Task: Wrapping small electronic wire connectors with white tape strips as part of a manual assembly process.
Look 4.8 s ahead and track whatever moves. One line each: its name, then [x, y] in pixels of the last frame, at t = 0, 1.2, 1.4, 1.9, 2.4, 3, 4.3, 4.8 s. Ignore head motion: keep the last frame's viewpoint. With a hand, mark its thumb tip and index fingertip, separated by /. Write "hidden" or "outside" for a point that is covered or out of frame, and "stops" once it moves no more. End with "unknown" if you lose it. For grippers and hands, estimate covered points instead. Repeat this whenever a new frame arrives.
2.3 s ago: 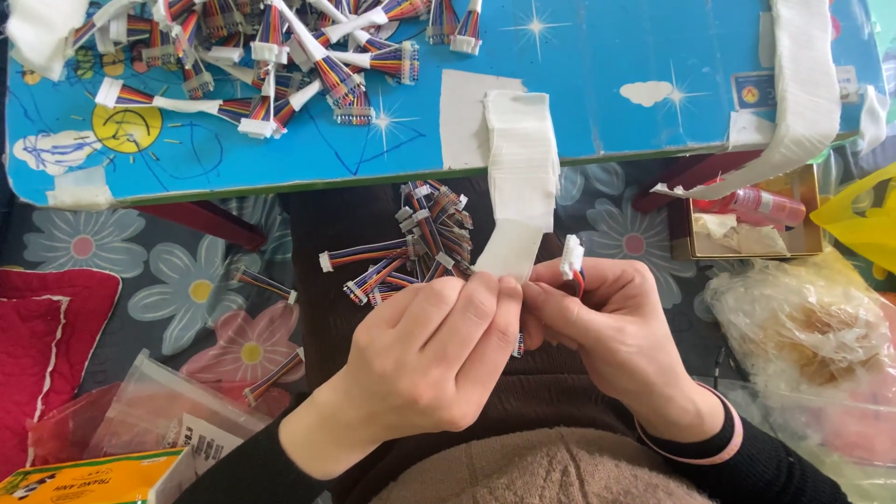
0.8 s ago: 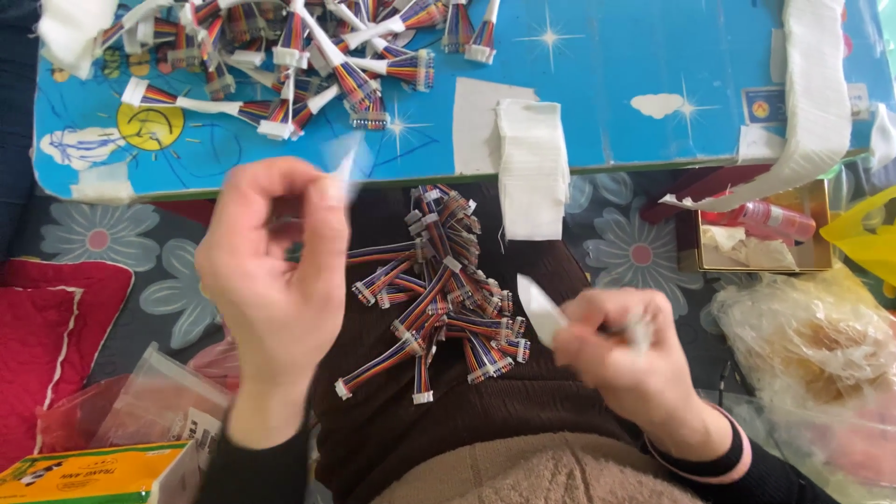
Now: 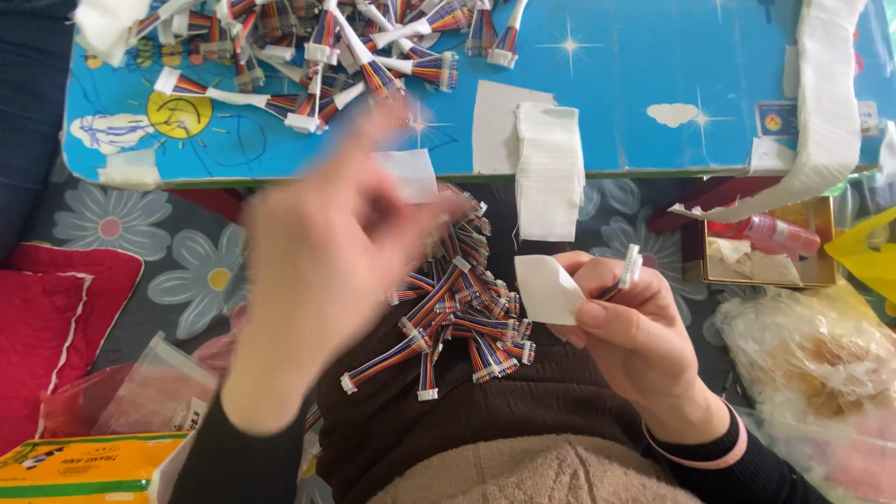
multicolored wire connector: [613, 288] [586, 278] [578, 292] [580, 264] [617, 302] [558, 267] [501, 262] [491, 305]
white tape piece: [547, 290] [539, 318] [527, 315] [516, 280] [535, 278] [502, 246] [490, 267] [506, 283]
left hand: [461, 207]/[396, 184] [524, 356]/[521, 301] [527, 318]/[518, 297] [519, 292]/[503, 282] [512, 266]/[514, 261] [486, 249]/[485, 248] [523, 260]/[488, 279] [501, 332]/[522, 295]
right hand: [587, 314]/[577, 320] [573, 305]/[547, 313] [557, 323]/[550, 318] [569, 286]/[549, 257] [562, 290]/[570, 289] [562, 296]/[548, 237] [533, 294]/[532, 286] [522, 321]/[528, 312]

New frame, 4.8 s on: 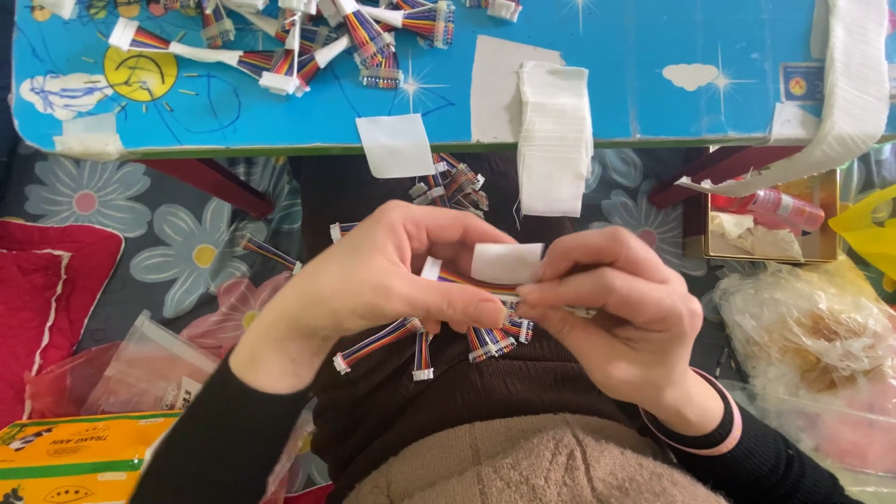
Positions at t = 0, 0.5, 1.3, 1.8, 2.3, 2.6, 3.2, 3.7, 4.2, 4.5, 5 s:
multicolored wire connector: [490, 287] [519, 301] [492, 290] [353, 253] [333, 259] [378, 235] [399, 257] [298, 191] [362, 239] [340, 232] [394, 256]
white tape piece: [507, 263] [510, 305] [495, 290] [359, 262] hidden hidden hidden hidden hidden hidden hidden
white tape piece: [395, 146] [395, 146] [395, 146] [395, 146] [395, 146] [395, 146] [395, 146] [386, 146] [439, 229] [443, 247] [480, 269]
multicolored wire connector: hidden hidden hidden hidden [436, 267] [456, 268] [470, 274] [482, 232] [498, 247] [508, 238] [482, 229]
left hand: [502, 318]/[523, 276] [508, 335]/[517, 307] [495, 286]/[460, 288] [379, 235]/[378, 257] [405, 274]/[414, 223] [449, 235]/[444, 247] [456, 264]/[481, 259] [364, 180]/[369, 181] [429, 238]/[392, 196] [421, 241]/[403, 188] [460, 264]/[439, 259]
right hand: [524, 303]/[530, 295] [528, 296]/[520, 291] [521, 289]/[497, 271] [398, 356]/[388, 314] [449, 285]/[444, 284] [473, 268]/[441, 297] [480, 287]/[455, 308] [489, 252]/[470, 257] [505, 265]/[487, 276] [513, 255]/[497, 264] [498, 247]/[480, 232]

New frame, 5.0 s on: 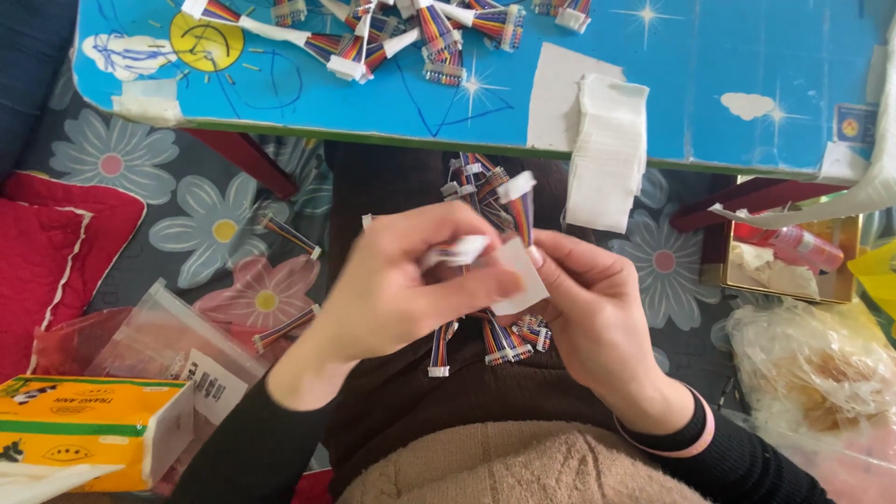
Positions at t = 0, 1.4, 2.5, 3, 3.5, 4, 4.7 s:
multicolored wire connector: [441, 256] [423, 254] [442, 311] [457, 315] [464, 326] [465, 345] [422, 344]
white tape piece: [517, 277] [482, 279] [499, 306] [497, 305] [494, 305] [496, 315] [499, 318]
multicolored wire connector: [525, 238] [475, 308] [510, 306] [494, 301] [497, 303] [499, 314] [492, 318]
left hand: [507, 271]/[485, 263] [460, 308]/[491, 286] [474, 314]/[479, 310] [481, 303]/[483, 293] [484, 303]/[483, 293] [504, 319]/[479, 308] [514, 344]/[510, 309]
right hand: [535, 257]/[517, 241] [501, 312]/[507, 304] [508, 316]/[502, 303] [515, 304]/[499, 297] [527, 300]/[503, 297] [522, 310]/[508, 306] [519, 321]/[498, 299]

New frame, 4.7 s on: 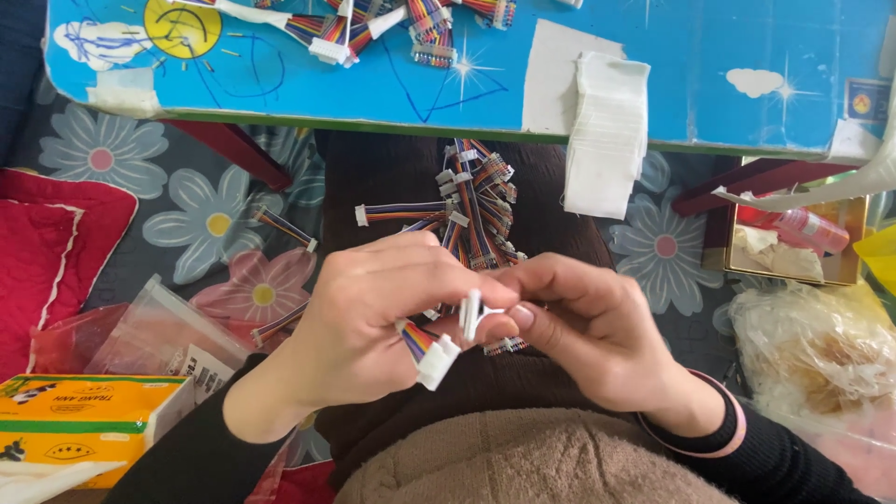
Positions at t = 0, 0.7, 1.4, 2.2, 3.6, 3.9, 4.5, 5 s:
multicolored wire connector: [414, 340] [352, 21] hidden hidden hidden hidden hidden hidden
multicolored wire connector: [487, 311] outside hidden hidden hidden hidden hidden hidden
pile of taped wire connectors: [364, 21] [364, 21] outside hidden outside stops
multicolored wire connector: hidden hidden hidden [493, 225] [553, 243] [546, 240] [475, 255] [482, 275]
multicolored wire connector: [277, 323] [277, 323] [277, 323] [277, 323] [313, 342] [261, 304] [445, 337] [445, 337]
left hand: [510, 338]/[505, 302] outside/[467, 17] outside unknown
right hand: [516, 313]/[494, 291] [499, 291]/[463, 226] [478, 275]/[478, 256] [533, 244]/[505, 225] [540, 212]/[525, 206] [531, 224]/[512, 222] [506, 264]/[507, 251] [490, 286]/[463, 314]

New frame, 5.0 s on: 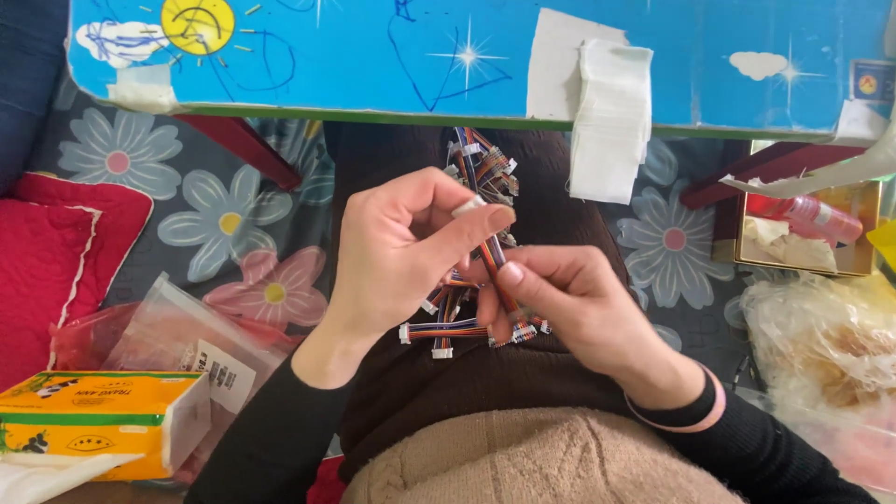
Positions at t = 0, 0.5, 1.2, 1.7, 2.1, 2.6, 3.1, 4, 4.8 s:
multicolored wire connector: [494, 262] [550, 254] [681, 144] [651, 162] [659, 158] [673, 157] [687, 162] [582, 215] [569, 227]
white tape piece: hidden hidden hidden hidden hidden [625, 156] [618, 204] [588, 235] [576, 219]
left hand: [508, 215]/[485, 229] [560, 264]/[565, 255] [597, 124]/[591, 120] [586, 116]/[576, 135] [596, 122]/[576, 132] [624, 142]/[600, 121] [593, 252]/[574, 248] [606, 238]/[580, 255] [580, 201]/[547, 173]
right hand: [502, 272]/[475, 302] [553, 277]/[539, 293] [678, 172]/[664, 174] [652, 187]/[646, 189] [661, 183]/[645, 191] [673, 182]/[657, 187] [688, 189]/[664, 166] [591, 236]/[575, 223] [597, 246]/[598, 239]

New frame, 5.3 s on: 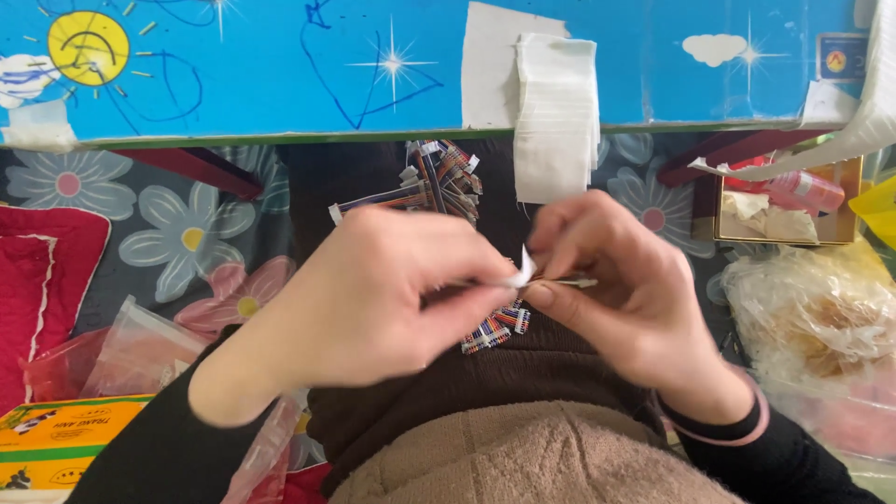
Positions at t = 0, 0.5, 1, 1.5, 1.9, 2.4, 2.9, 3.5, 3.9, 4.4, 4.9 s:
multicolored wire connector: [521, 283] [513, 300] [513, 285] [422, 131] [347, 4] stops
white tape piece: [519, 272] [510, 301] hidden hidden hidden [346, 4] stops
multicolored wire connector: hidden hidden hidden [456, 275] [484, 255] [512, 265] [648, 154] [656, 140] [651, 138] [689, 191] [584, 217]
white tape piece: hidden hidden hidden hidden hidden hidden hidden [585, 176] [552, 209] [508, 269] [497, 238]
left hand: [509, 293]/[507, 300] [502, 300]/[484, 305] [507, 269]/[489, 271] [338, 29]/outside [474, 269]/[470, 265] [520, 291]/[526, 290] [594, 141]/[593, 138] [575, 141]/[584, 123] [562, 251]/[549, 256] [517, 275]/[474, 246] [501, 232]/[470, 229]
right hand: [527, 290]/[540, 275] [513, 321]/[510, 294] [526, 285]/[519, 289] [449, 318]/[464, 287] [487, 268]/[492, 257] [518, 299]/[510, 316] [644, 178]/[633, 166] [651, 167]/[643, 158] [648, 164]/[641, 158] [682, 217]/[674, 209] [591, 237]/[576, 232]

